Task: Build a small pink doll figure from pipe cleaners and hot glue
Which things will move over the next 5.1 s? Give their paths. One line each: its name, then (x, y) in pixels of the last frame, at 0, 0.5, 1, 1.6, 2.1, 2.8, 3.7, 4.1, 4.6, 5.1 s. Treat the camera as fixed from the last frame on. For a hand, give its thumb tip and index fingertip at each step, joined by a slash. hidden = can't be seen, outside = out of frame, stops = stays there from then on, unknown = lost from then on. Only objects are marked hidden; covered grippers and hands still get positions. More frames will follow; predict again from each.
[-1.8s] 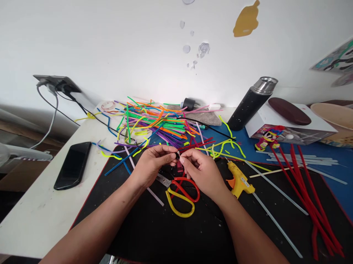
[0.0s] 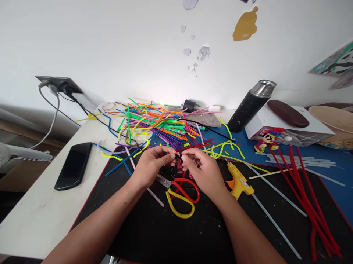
scissors with red and yellow handles: (173, 189) (173, 189) (172, 189) (170, 198) (182, 232) (174, 186) (172, 171) stops
long black pipe cleaner: (181, 158) (192, 162) (191, 145) (189, 140) (186, 137) (179, 131) (184, 136) (184, 139) stops
left hand: (178, 156)/(175, 154) (176, 152)/(173, 152) (173, 149)/(170, 148) (167, 145)/(167, 145) (164, 143)/(163, 142) (154, 138)/(155, 137) (164, 143)/(165, 144) (167, 145)/(167, 146) (168, 146)/(167, 146) (169, 147)/(168, 147)
right hand: (183, 156)/(181, 156) (204, 154)/(199, 154) (182, 203)/(181, 189) (183, 218)/(171, 201) outside/(180, 246) (169, 187)/(166, 186) (160, 167)/(164, 170) stops

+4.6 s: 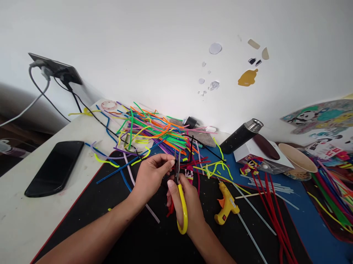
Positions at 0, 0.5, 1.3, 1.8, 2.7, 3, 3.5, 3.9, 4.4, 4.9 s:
scissors with red and yellow handles: (178, 185) (178, 185) (178, 184) (180, 188) (159, 237) stops
long black pipe cleaner: (191, 158) (193, 158) (192, 157) (192, 153) (192, 153) (190, 153) (197, 145) (205, 148) stops
small black pipe cleaner piece: hidden hidden hidden (172, 157) (170, 155) (173, 158) (174, 159) (177, 162) (180, 166) (182, 169)
left hand: (179, 162)/(175, 161) (179, 163)/(175, 162) (179, 163)/(176, 162) (174, 157)/(171, 156) (173, 156)/(169, 155) (176, 158)/(172, 158) (177, 159)/(173, 159) (179, 163)/(176, 163) (183, 167)/(180, 166) (186, 171)/(183, 167)
right hand: (168, 180)/(168, 185) (167, 179)/(168, 185) (169, 176)/(168, 181) (171, 182)/(169, 190) (174, 206)/(168, 200) (189, 162)/(185, 158) (198, 153)/(195, 153) (194, 157)/(191, 161) (183, 166)/(179, 169) (184, 170)/(182, 173)

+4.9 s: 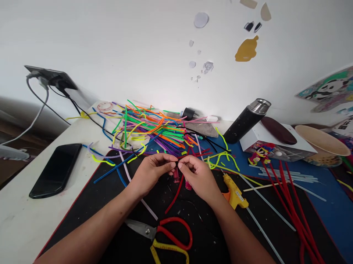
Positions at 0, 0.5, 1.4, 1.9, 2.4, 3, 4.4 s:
left hand: (179, 164)/(177, 161) (182, 168)/(179, 162) (181, 167)/(179, 160) (176, 162)/(173, 158) (173, 161)/(170, 156) (175, 163)/(172, 158) (180, 169)/(179, 164)
right hand: (179, 163)/(178, 167) (180, 165)/(180, 169) (182, 164)/(182, 169) (178, 169)/(178, 171) (169, 188)/(167, 191) (178, 168)/(176, 171) (179, 168)/(179, 173)

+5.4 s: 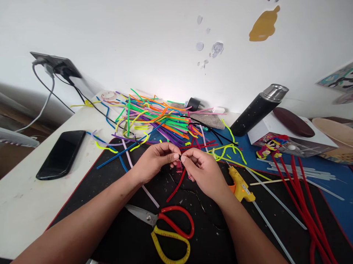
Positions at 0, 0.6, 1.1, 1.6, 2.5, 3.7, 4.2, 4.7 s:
small black pipe cleaner piece: (180, 156) (181, 154) (181, 156) (181, 155) (162, 137) (163, 136) (168, 140) (174, 148)
pink lighter: (179, 166) (179, 166) (179, 166) (179, 166) (179, 166) (183, 161) stops
left hand: (183, 155)/(180, 156) (182, 155)/(178, 157) (186, 161)/(180, 161) (185, 159)/(179, 160) (165, 133)/(161, 142) (164, 133)/(163, 142) (169, 136)/(167, 145) (178, 144)/(173, 150)
right hand: (181, 157)/(180, 163) (181, 157)/(181, 163) (182, 157)/(181, 162) (183, 155)/(181, 160) (179, 156)/(181, 160) (176, 145)/(180, 150) (185, 147)/(180, 156) (174, 157)/(187, 171)

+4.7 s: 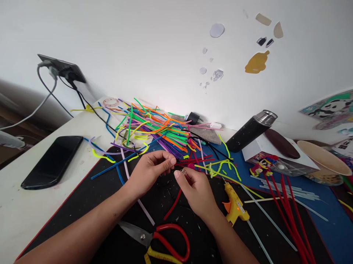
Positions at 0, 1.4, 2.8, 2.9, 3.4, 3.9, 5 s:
small black pipe cleaner piece: (176, 164) (179, 168) (171, 163) (171, 174) (166, 179) (168, 181) (164, 184)
pink lighter: (184, 178) (184, 178) (188, 182) (187, 179) (179, 186) (175, 189) (170, 193)
left hand: (180, 160)/(174, 165) (184, 166)/(176, 171) (174, 162)/(168, 167) (174, 172)/(169, 175) (168, 180)/(166, 181) (169, 184)/(168, 181) (164, 185)/(163, 184)
right hand: (175, 171)/(186, 186) (176, 174)/(183, 186) (181, 171)/(191, 186) (178, 175)/(188, 188) (169, 184)/(179, 197) (164, 190)/(172, 201) (161, 194)/(170, 206)

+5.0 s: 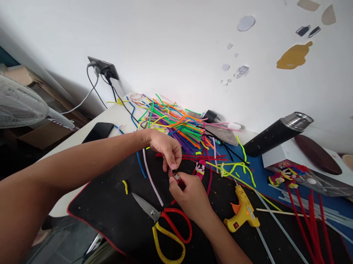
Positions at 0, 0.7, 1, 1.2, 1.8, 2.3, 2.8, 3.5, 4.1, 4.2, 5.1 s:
small black pipe cleaner piece: (174, 172) (174, 171) (173, 169) (170, 166) (168, 164) (179, 161) (180, 166) stops
pink lighter: (179, 181) (178, 180) (179, 180) (182, 178) (182, 175) (198, 166) stops
left hand: (175, 172)/(174, 171) (174, 173)/(176, 167) (174, 169)/(171, 170) (172, 166)/(169, 167) (170, 165)/(168, 167) (181, 161)/(178, 161) (184, 167)/(180, 167) stops
right hand: (170, 180)/(178, 192) (171, 179)/(177, 190) (169, 178)/(179, 190) (172, 176)/(183, 189) (174, 172)/(185, 184) (190, 160)/(192, 171) (186, 163)/(185, 168) (184, 166)/(184, 170) (186, 165)/(187, 169) stops

